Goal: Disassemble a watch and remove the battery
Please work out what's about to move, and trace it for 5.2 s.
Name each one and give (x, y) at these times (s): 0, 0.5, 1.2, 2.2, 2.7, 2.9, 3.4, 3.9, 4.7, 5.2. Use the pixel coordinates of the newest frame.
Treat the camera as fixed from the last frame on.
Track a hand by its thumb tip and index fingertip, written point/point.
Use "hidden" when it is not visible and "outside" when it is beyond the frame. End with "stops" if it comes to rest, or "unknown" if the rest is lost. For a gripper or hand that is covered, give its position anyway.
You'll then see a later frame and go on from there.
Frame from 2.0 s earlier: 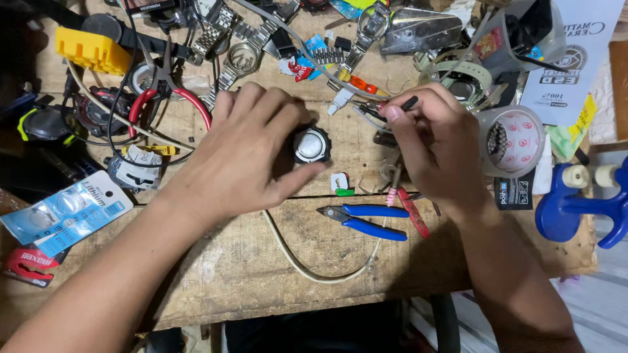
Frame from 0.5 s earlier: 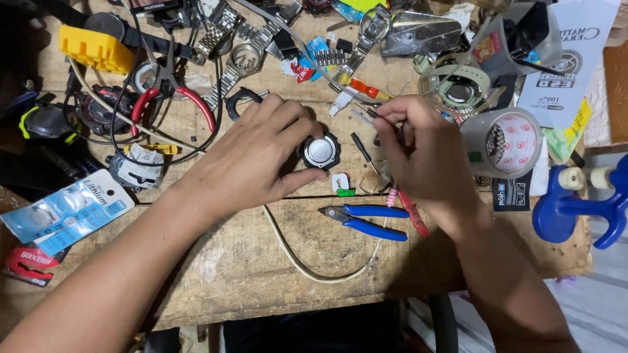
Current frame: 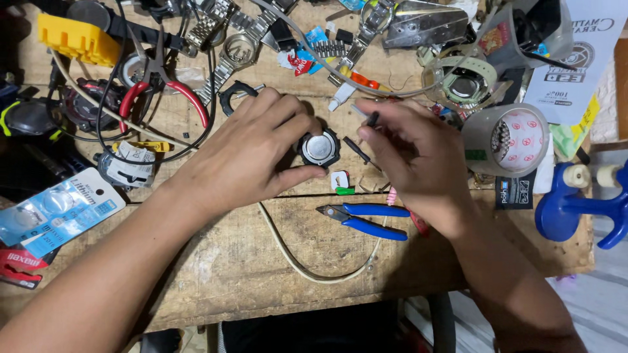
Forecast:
black precision screwdriver: (378, 123) (360, 138) (353, 142) (354, 142) (358, 156) (359, 157) (362, 163) (366, 162) (367, 121) (359, 125)
left hand: (325, 182)/(319, 132) (326, 181)/(317, 132) (325, 179)/(318, 132) (315, 175)/(318, 133) (317, 177)/(315, 135) (318, 177)/(315, 135) (319, 177)/(316, 133) (319, 177)/(312, 136) (331, 181)/(312, 126) (330, 171)/(321, 119)
right hand: (366, 132)/(361, 104) (349, 144)/(346, 131) (344, 147)/(340, 131) (350, 149)/(348, 129) (340, 157)/(337, 146) (338, 157)/(335, 147) (331, 159)/(329, 152) (341, 151)/(326, 141) (372, 124)/(368, 108) (366, 128)/(360, 112)

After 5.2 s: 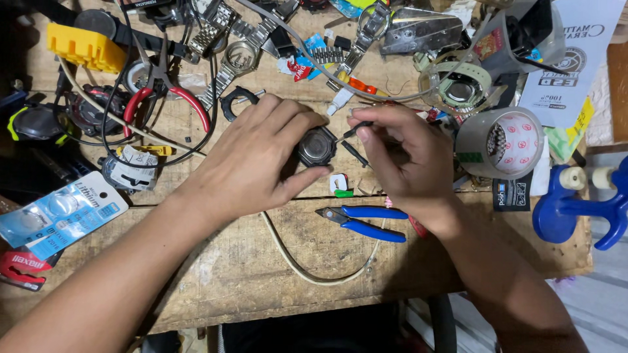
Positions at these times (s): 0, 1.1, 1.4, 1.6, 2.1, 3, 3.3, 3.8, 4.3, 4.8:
black precision screwdriver: (357, 128) (352, 135) (351, 136) (351, 136) (350, 139) (349, 139) (349, 138) (365, 123) (391, 124) (395, 125)
left hand: (329, 173)/(320, 123) (323, 173)/(314, 147) (323, 175)/(312, 147) (323, 174)/(313, 148) (322, 173)/(312, 149) (323, 174)/(311, 148) (321, 175)/(312, 147) (314, 164)/(320, 132) (294, 159)/(307, 132) (310, 164)/(314, 126)
right hand: (364, 132)/(358, 116) (357, 137)/(353, 124) (358, 138)/(354, 125) (357, 138)/(353, 125) (352, 141)/(350, 127) (348, 142)/(345, 131) (361, 137)/(339, 127) (371, 124)/(367, 111) (378, 130)/(377, 126) (352, 153)/(354, 149)

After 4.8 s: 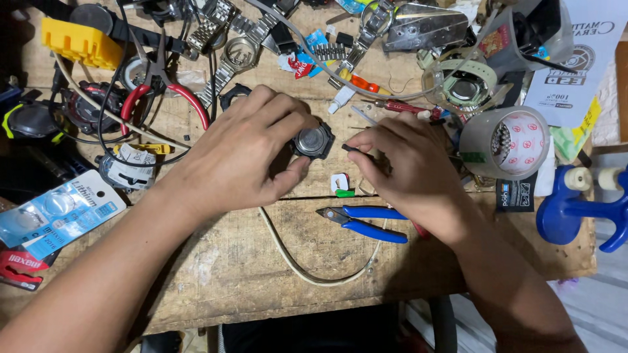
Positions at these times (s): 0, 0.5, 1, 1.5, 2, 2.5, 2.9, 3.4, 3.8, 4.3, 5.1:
black precision screwdriver: (361, 153) (372, 140) (363, 138) (364, 139) (364, 148) (365, 147) (365, 145) (365, 144) (360, 154) stops
right hand: (353, 152)/(355, 149) (365, 150)/(364, 138) (357, 143)/(356, 137) (356, 144)/(354, 139) (352, 153)/(355, 152) (351, 151)/(350, 151) (353, 149)/(349, 147) (353, 150)/(347, 143) (347, 157)/(344, 152) (345, 168)/(351, 163) (348, 163)/(355, 153)

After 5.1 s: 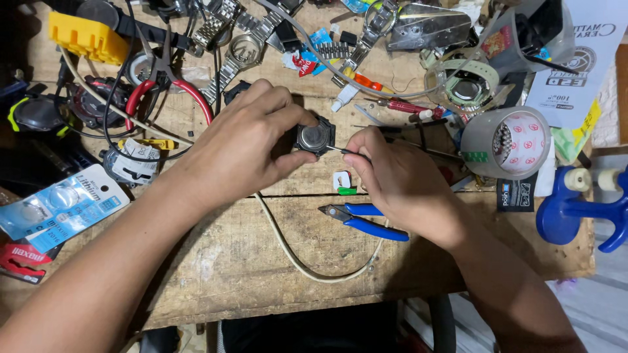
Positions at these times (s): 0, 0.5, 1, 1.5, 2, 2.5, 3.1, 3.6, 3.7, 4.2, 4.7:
black precision screwdriver: (361, 156) (369, 147) (367, 144) (366, 143) (367, 143) (366, 149) (370, 137) (368, 133) (367, 135) (362, 140) (363, 141)
left hand: (315, 164)/(313, 125) (313, 165)/(316, 125) (312, 165)/(319, 125) (310, 166)/(319, 126) (310, 166)/(320, 127) (293, 147)/(323, 123) (321, 157)/(317, 115) (316, 157)/(321, 116) (315, 158)/(322, 118) (311, 161)/(325, 125) (314, 150)/(322, 132)
right hand: (351, 160)/(358, 151) (365, 153)/(367, 149) (360, 149)/(364, 142) (359, 148)/(361, 144) (356, 147)/(365, 149) (353, 157)/(359, 153) (358, 142)/(363, 138) (358, 140)/(354, 131) (357, 140)/(354, 135) (345, 140)/(349, 134) (345, 143)/(351, 135)

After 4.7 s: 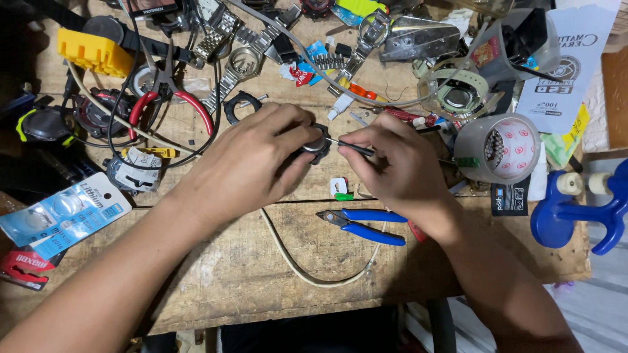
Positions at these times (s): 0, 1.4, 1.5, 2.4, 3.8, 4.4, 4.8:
black precision screwdriver: (358, 148) (359, 147) (360, 147) (359, 141) (361, 138) (368, 141) (372, 153)
left hand: (311, 157)/(319, 139) (284, 161)/(314, 147) (290, 162)/(310, 147) (307, 169)/(311, 137) (301, 151)/(302, 153) (324, 136)/(321, 129) (330, 141)/(331, 143)
right hand: (341, 150)/(347, 142) (347, 151)/(346, 145) (346, 152)/(346, 146) (345, 143)/(346, 133) (346, 147)/(347, 138) (352, 139)/(345, 133) (338, 148)/(344, 143)

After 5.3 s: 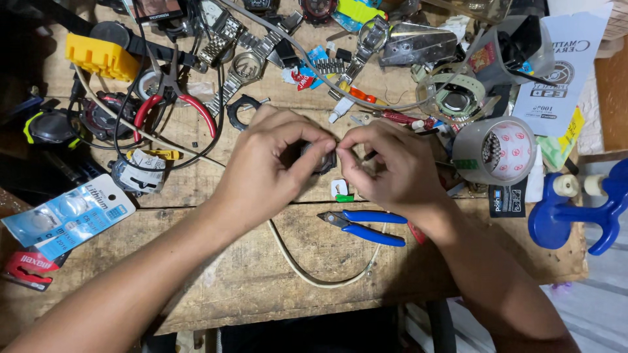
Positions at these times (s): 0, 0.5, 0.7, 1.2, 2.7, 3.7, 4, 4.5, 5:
black precision screwdriver: (370, 156) (367, 150) (368, 150) (362, 164) (367, 150) (357, 147) (356, 147) (355, 150) (355, 153)
left hand: (330, 146)/(334, 142) (302, 165)/(312, 153) (301, 169)/(306, 157) (310, 169)/(302, 165) (333, 172)/(332, 136) (322, 183)/(312, 150) (321, 185)/(315, 148) (321, 186)/(322, 143) (318, 183)/(328, 136)
right hand: (346, 151)/(347, 147) (348, 148)/(347, 142) (347, 148)/(347, 142) (339, 164)/(339, 157) (349, 151)/(348, 150) (357, 155)/(351, 143) (357, 153)/(347, 144) (357, 157)/(346, 149) (359, 155)/(344, 153)

